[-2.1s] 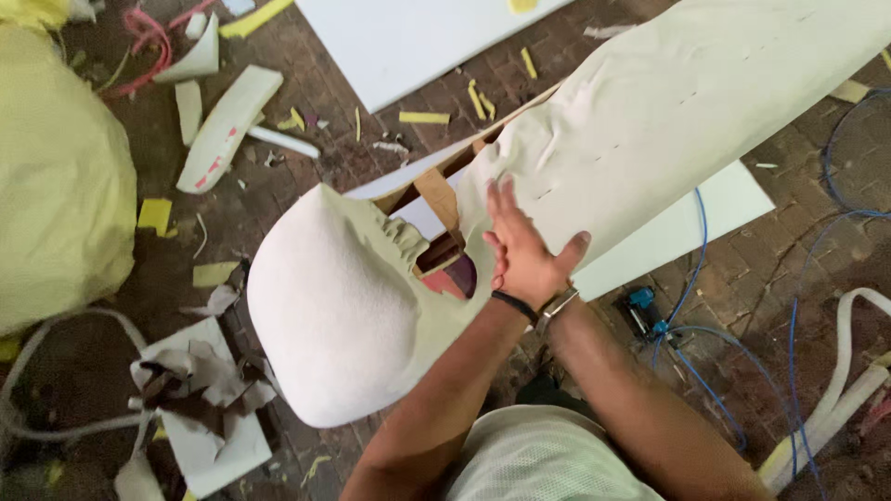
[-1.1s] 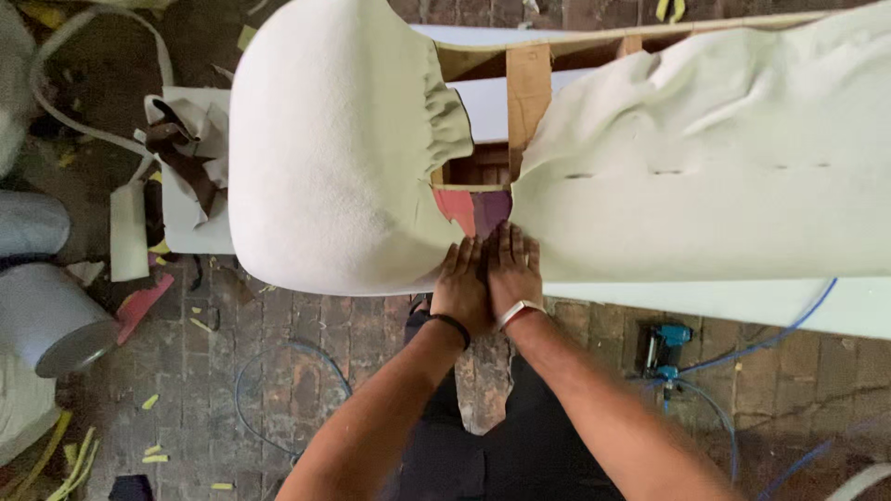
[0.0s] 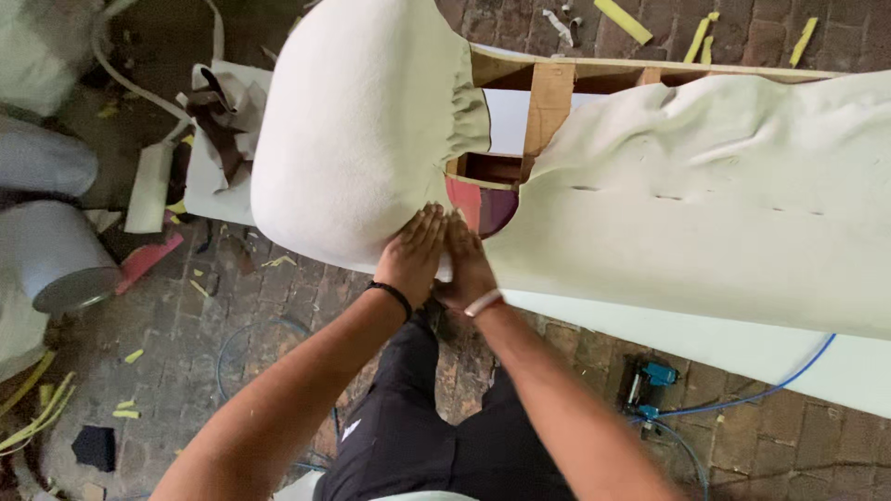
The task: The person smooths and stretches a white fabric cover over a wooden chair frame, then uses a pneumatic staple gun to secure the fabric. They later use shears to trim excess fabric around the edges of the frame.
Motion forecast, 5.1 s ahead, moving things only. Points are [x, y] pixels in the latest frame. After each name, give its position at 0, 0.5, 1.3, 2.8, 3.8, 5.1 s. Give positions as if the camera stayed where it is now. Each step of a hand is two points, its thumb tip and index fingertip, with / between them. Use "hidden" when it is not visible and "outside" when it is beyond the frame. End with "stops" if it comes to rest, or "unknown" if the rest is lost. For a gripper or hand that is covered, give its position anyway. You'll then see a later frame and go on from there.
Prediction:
white fabric cover: [554, 216] [563, 220] [564, 224] [578, 230] [572, 233] [568, 226]
left hand: [430, 258]/[440, 217] [433, 265]/[446, 227] [471, 308]/[485, 270] [506, 297]/[529, 267] [464, 290]/[485, 261] [461, 273]/[480, 242]
right hand: [430, 284]/[449, 220] [441, 295]/[457, 233] [483, 305]/[505, 259] [525, 292]/[540, 244] [490, 314]/[510, 261] [479, 300]/[501, 250]

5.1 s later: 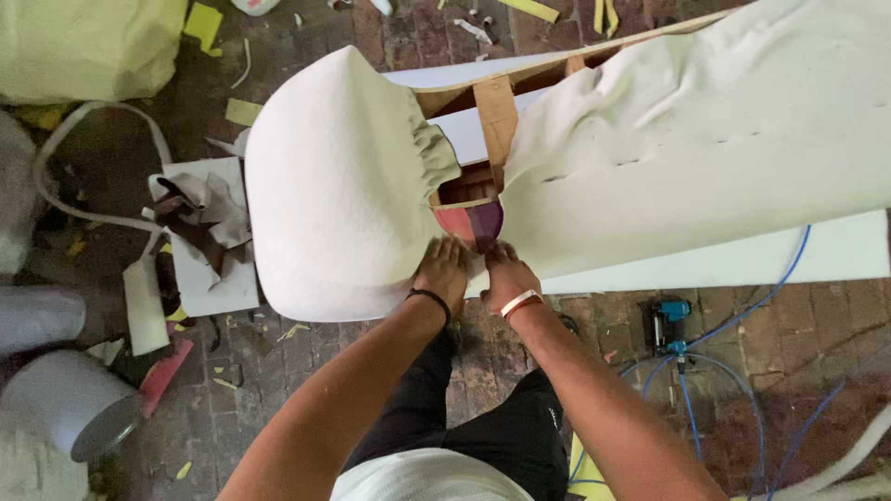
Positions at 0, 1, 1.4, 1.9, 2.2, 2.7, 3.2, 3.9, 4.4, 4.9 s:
white fabric cover: [536, 209] [535, 209] [537, 209] [535, 211] [542, 224] [549, 238] [547, 266] [504, 218] [496, 160] [499, 155]
left hand: [458, 277]/[465, 244] [442, 280]/[447, 241] [457, 299]/[464, 262] [418, 209]/[412, 170] [424, 231]/[427, 219] [427, 229]/[427, 226] [435, 226]/[434, 222] [411, 135]/[419, 133] [372, 79]/[386, 51] [374, 81]/[390, 56]
right hand: [482, 296]/[486, 245] [438, 286]/[440, 235] [487, 301]/[496, 245] [449, 243]/[457, 207] [430, 255]/[442, 223] [426, 268]/[457, 255] [403, 304]/[445, 305] [377, 198]/[436, 202] [363, 169]/[424, 154] [366, 105]/[405, 110]

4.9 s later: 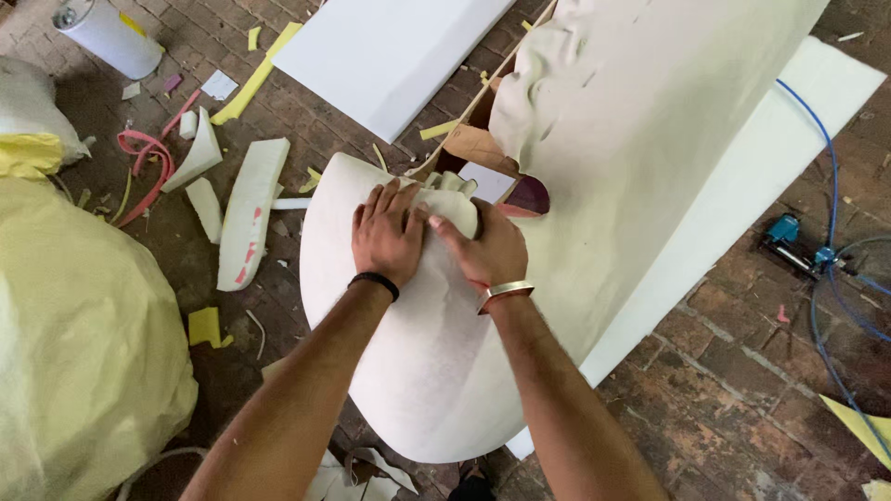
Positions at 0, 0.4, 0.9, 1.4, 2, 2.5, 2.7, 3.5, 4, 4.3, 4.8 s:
white fabric cover: [574, 174] [580, 183] [612, 200] [646, 225] [650, 239] [642, 231] [633, 223] [636, 219] [618, 216] [606, 225] [597, 227]
left hand: [417, 209]/[412, 185] [463, 208]/[467, 210] [498, 227]/[496, 227] [574, 279]/[566, 280] [611, 312]/[603, 313] [610, 310]/[601, 309] [604, 306]/[597, 303] [599, 305]/[594, 298] [682, 326]/[637, 288] [660, 321]/[616, 288] [642, 301]/[615, 260]
right hand: [436, 222]/[459, 210] [474, 218]/[481, 223] [506, 262]/[516, 233] [603, 315]/[615, 292] [616, 315]/[617, 287] [612, 327]/[599, 300] [613, 325]/[587, 299] [679, 323]/[630, 268] [675, 291]/[632, 244] [662, 293]/[619, 258] [655, 292]/[604, 263]

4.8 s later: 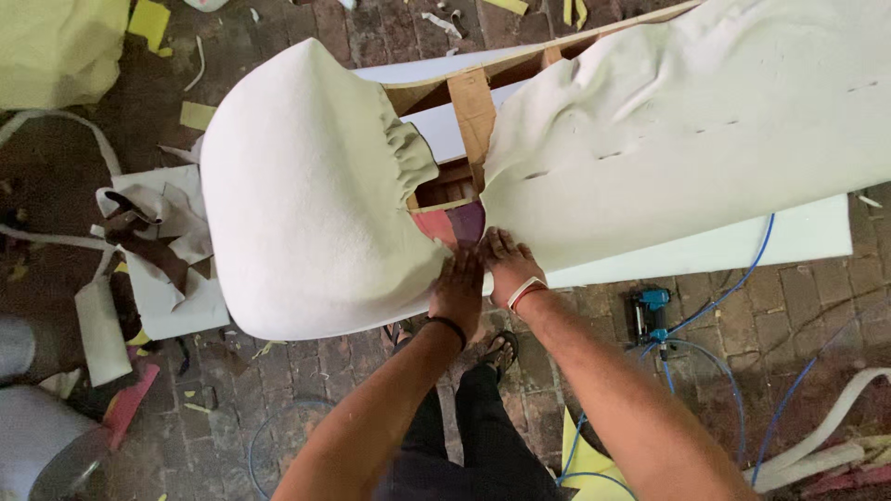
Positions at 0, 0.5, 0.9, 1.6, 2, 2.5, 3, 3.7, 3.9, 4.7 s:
white fabric cover: [523, 206] [519, 211] [523, 210] [512, 220] [509, 222] [500, 222] [536, 219] stops
left hand: [476, 284]/[482, 241] [496, 300]/[488, 237] [532, 225]/[526, 186] [470, 155]/[444, 135] [490, 155]/[476, 153] [480, 156]/[466, 135] [629, 278]/[641, 243] [619, 377]/[618, 366] [592, 379]/[589, 370] outside
right hand: [495, 285]/[480, 237] [529, 275]/[539, 210] [540, 221]/[559, 183] [538, 226]/[556, 185] [538, 226]/[555, 184] [533, 227]/[553, 185] [532, 312]/[560, 292] [598, 438]/[619, 438] [591, 440]/[594, 449] outside

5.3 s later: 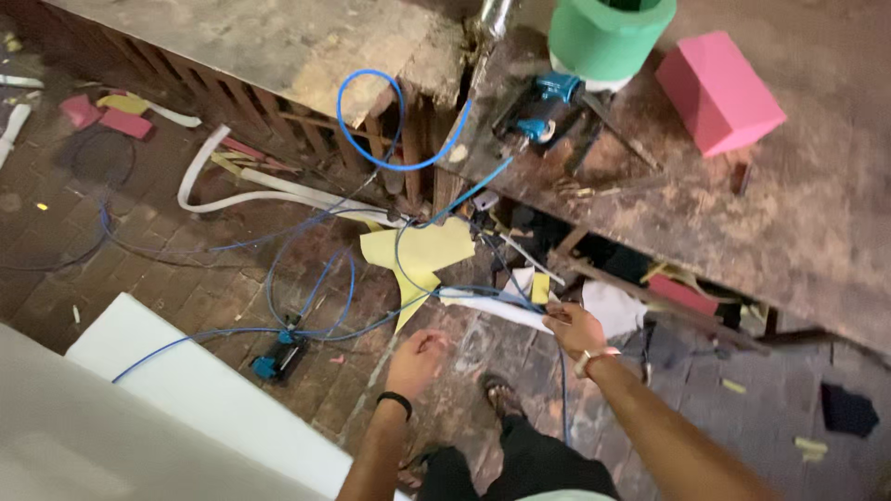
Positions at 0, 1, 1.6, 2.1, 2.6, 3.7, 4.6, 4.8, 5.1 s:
white fabric cover: [91, 438] [91, 438] outside outside outside outside outside outside outside
blue pneumatic staple gun: [540, 109] [513, 93] [253, 451] outside outside outside outside outside outside
left hand: [442, 345]/[446, 341] [432, 398]/[430, 398] outside outside outside outside outside outside outside
right hand: [544, 319]/[549, 308] [499, 98]/[521, 90] [295, 442]/[300, 431] outside outside outside outside outside outside

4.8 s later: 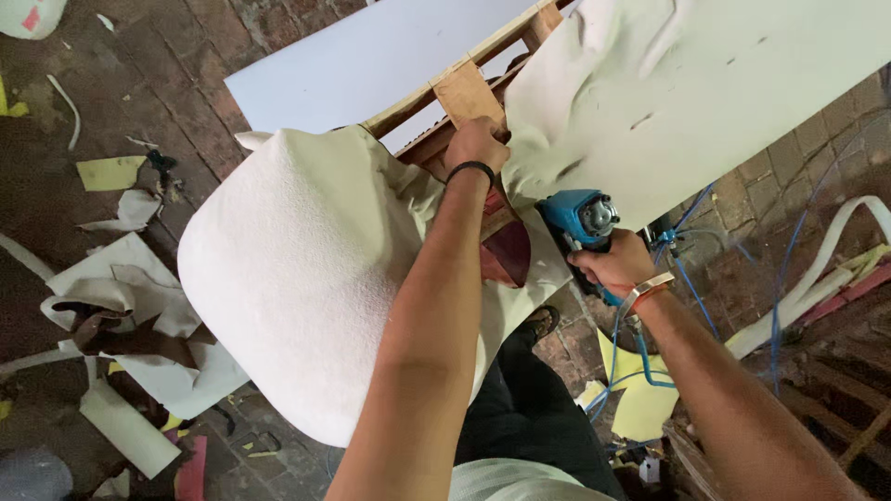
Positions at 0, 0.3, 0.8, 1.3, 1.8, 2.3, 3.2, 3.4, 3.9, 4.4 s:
white fabric cover: [560, 178] [557, 175] [565, 177] [560, 168] [575, 151] [574, 190] [573, 194] [571, 196] [600, 199] [601, 194]
blue pneumatic staple gun: [586, 234] [585, 228] [589, 236] [595, 228] [541, 175] [647, 200] [619, 155] [636, 164] [662, 214] [658, 149]
left hand: [499, 150]/[496, 131] [503, 151]/[496, 125] [538, 137]/[514, 138] [518, 112]/[496, 103] [520, 112]/[497, 95] [554, 127]/[536, 72] [537, 115]/[537, 100] [532, 113]/[533, 98] [586, 181]/[582, 139] [586, 173]/[586, 132]
right hand: [572, 257]/[583, 263] [569, 249]/[579, 256] [570, 253]/[579, 258] [583, 249]/[591, 262] [535, 201]/[544, 200] [622, 216]/[629, 220] [611, 182]/[621, 177] [616, 182]/[624, 188] [636, 223]/[638, 218] [645, 177]/[654, 184]

